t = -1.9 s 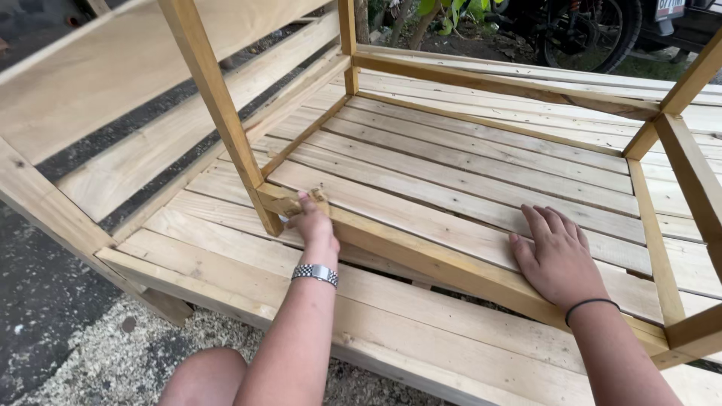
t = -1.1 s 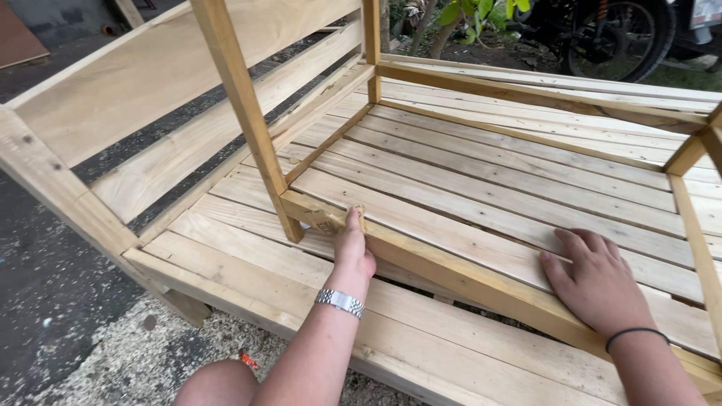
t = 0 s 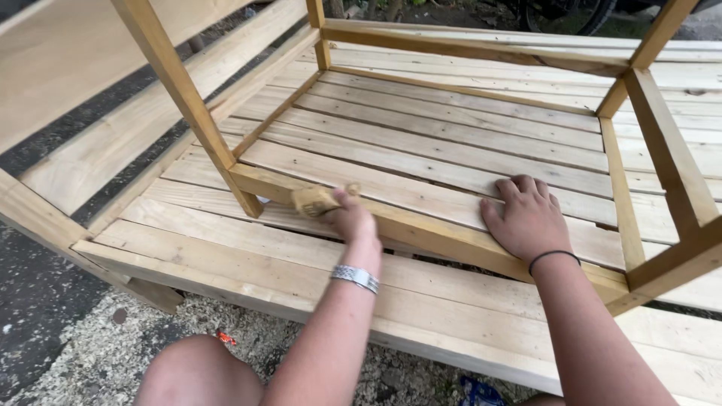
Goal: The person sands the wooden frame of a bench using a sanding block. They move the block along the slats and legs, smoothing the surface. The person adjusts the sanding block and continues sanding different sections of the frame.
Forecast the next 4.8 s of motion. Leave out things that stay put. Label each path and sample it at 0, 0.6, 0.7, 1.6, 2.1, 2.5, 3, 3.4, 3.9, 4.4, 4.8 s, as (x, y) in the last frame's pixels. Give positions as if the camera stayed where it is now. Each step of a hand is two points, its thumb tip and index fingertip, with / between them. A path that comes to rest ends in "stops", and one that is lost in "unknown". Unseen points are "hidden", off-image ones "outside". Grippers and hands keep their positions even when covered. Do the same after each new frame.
worn black and tan sandpaper: (320, 200) (422, 231) (420, 231) (324, 192) (290, 177) (270, 171) (194, 135) (236, 137) (229, 139) (239, 140) (249, 141)
left hand: (334, 189)/(338, 210) (444, 219)/(401, 241) (446, 224)/(411, 252) (334, 192)/(308, 216) (295, 175)/(262, 194) (269, 169)/(243, 185) (177, 124)/(152, 100) (241, 128)/(229, 125) (237, 125)/(224, 118) (201, 123)/(236, 130) (213, 128)/(249, 135)
right hand: (485, 202)/(499, 184) (482, 200)/(499, 179) (486, 198)/(500, 178) (490, 196)/(503, 177) (492, 198)/(509, 180) (502, 202)/(518, 185) (494, 181)/(509, 164) (509, 181)/(522, 166) (353, 165)/(363, 142) (350, 171)/(363, 160) (346, 166)/(358, 161)

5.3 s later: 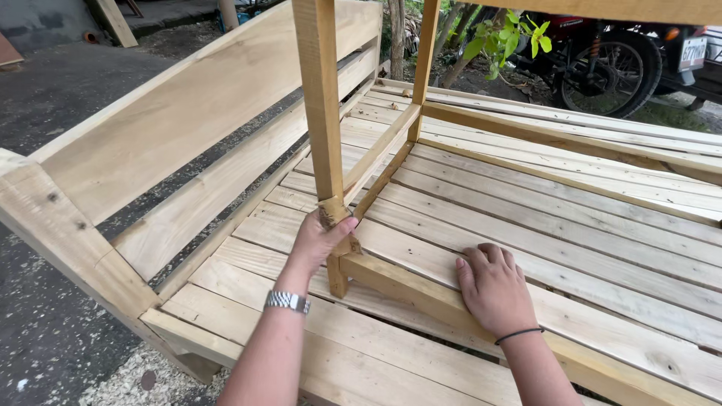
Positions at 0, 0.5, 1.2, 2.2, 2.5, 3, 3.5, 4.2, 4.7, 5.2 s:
worn black and tan sandpaper: (336, 217) (334, 222) (298, 225) (379, 268) (355, 238) (352, 232) (353, 227) (341, 257) (394, 292) (381, 298)
left hand: (363, 216)/(355, 215) (359, 217)/(351, 219) (273, 214)/(303, 206) (312, 235)/(327, 235) (327, 222)/(345, 212) (337, 260)/(344, 241) (338, 256)/(348, 242) (346, 255)/(352, 243) (340, 263)/(344, 259) (364, 283)/(362, 263)
right hand: (461, 260)/(467, 250) (464, 263)/(470, 253) (474, 258)/(476, 246) (394, 258)/(395, 262) (356, 226)/(365, 216) (353, 243)/(352, 216) (362, 242)/(357, 227) (352, 270)/(342, 243) (420, 287)/(411, 270) (398, 308)/(409, 274)

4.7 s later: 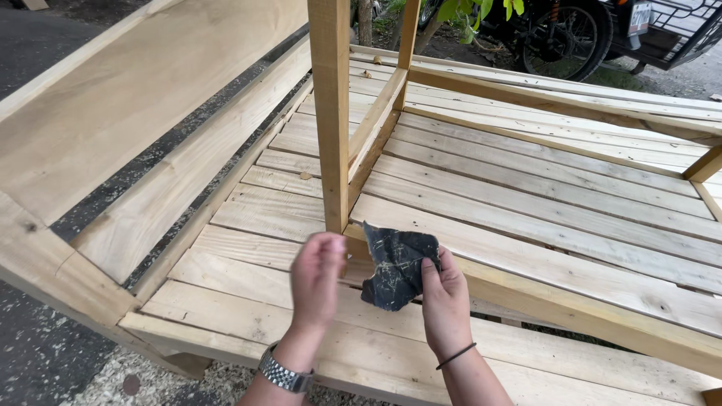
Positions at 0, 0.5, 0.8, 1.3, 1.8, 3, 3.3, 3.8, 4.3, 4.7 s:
worn black and tan sandpaper: (397, 265) (387, 272) (376, 275) (390, 285) (379, 271) (349, 225) (349, 224) (351, 208) (353, 199) (354, 224)
left hand: (343, 241)/(342, 236) (368, 259)/(363, 239) (364, 259)/(359, 223) (393, 274)/(397, 274) (377, 256)/(387, 246) (337, 212)/(354, 202) (336, 204)/(359, 197) (339, 213)/(348, 193) stops
right hand: (424, 257)/(413, 242) (406, 280)/(414, 246) (389, 297)/(397, 274) (411, 276)/(417, 267) (384, 276)/(393, 252) (357, 203)/(357, 213) (356, 198)/(355, 201) (356, 198)/(355, 199) (358, 201)/(357, 207) (357, 205)/(355, 214)

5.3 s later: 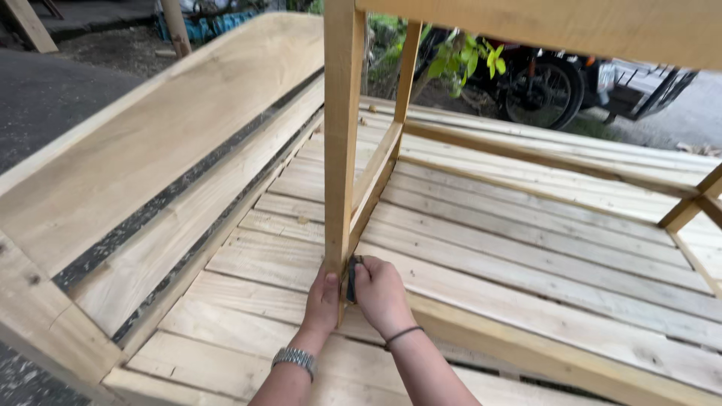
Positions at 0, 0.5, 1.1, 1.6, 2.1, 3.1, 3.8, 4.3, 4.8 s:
worn black and tan sandpaper: (353, 277) (360, 226) (366, 180) (363, 193) (360, 206) (363, 199) (355, 228) (369, 202) (355, 228)
left hand: (338, 261)/(344, 244) (335, 224)/(330, 197) (338, 231)/(328, 211) (338, 231)/(326, 211) (333, 230)/(326, 211) (332, 231)/(339, 215) stops
right hand: (364, 257)/(364, 266) (368, 229)/(351, 205) (374, 207)/(363, 184) (353, 220)/(344, 196) (359, 255)/(365, 208) (369, 179)/(360, 191) (351, 235)/(356, 213) (361, 214)/(355, 219) (352, 229)/(352, 217)

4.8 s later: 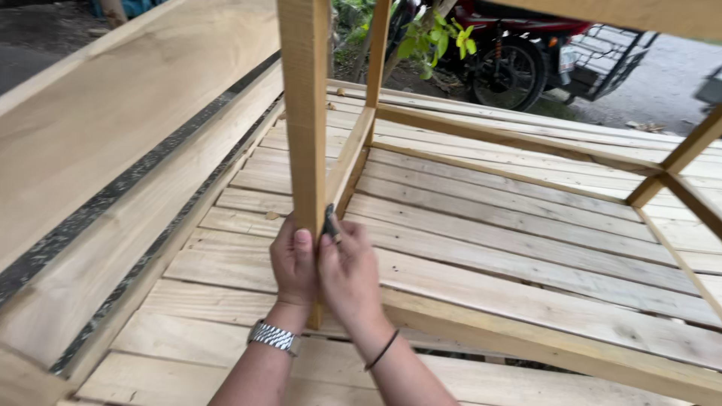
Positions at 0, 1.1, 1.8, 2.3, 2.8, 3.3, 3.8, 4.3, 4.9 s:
worn black and tan sandpaper: (331, 223) (345, 183) (340, 184) (354, 177) (364, 141) (364, 143) (379, 126) (371, 146) (350, 175)
left hand: (302, 231)/(316, 211) (306, 234)/(309, 211) (319, 235)/(294, 207) (327, 236)/(300, 202) (333, 226)/(322, 199) (333, 229)/(321, 203) (334, 229)/(323, 204) (334, 229)/(322, 205) (330, 230)/(319, 210)
right hand: (327, 225)/(326, 211) (354, 228)/(322, 190) (341, 234)/(321, 196) (368, 227)/(336, 186) (364, 182)/(339, 144) (364, 185)/(342, 141) (377, 151)/(348, 121) (382, 178)/(348, 137) (352, 219)/(328, 186)

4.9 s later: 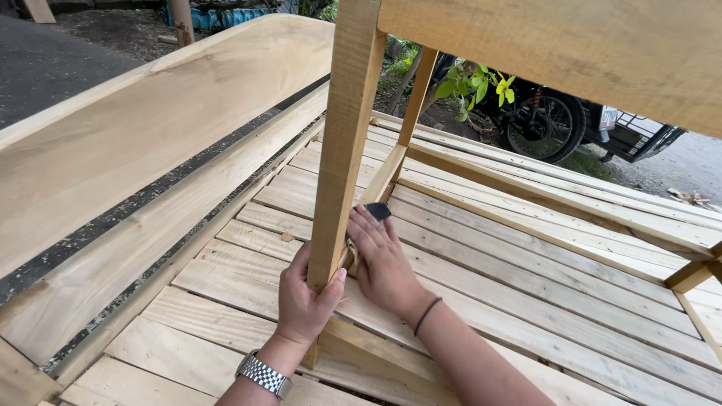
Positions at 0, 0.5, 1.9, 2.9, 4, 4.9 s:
worn black and tan sandpaper: (373, 213) (381, 199) (384, 205) (383, 287) (358, 289) (362, 259)
left hand: (344, 270)/(337, 246) (345, 267)/(339, 243) (326, 250)/(316, 229) (316, 230)/(335, 254) (312, 253)/(331, 254) (347, 258)/(367, 233)
right hand: (368, 258)/(350, 221) (389, 239)/(360, 202) (360, 248)/(352, 201) (363, 308)/(354, 281) (368, 301)/(360, 273) (398, 258)/(411, 237)

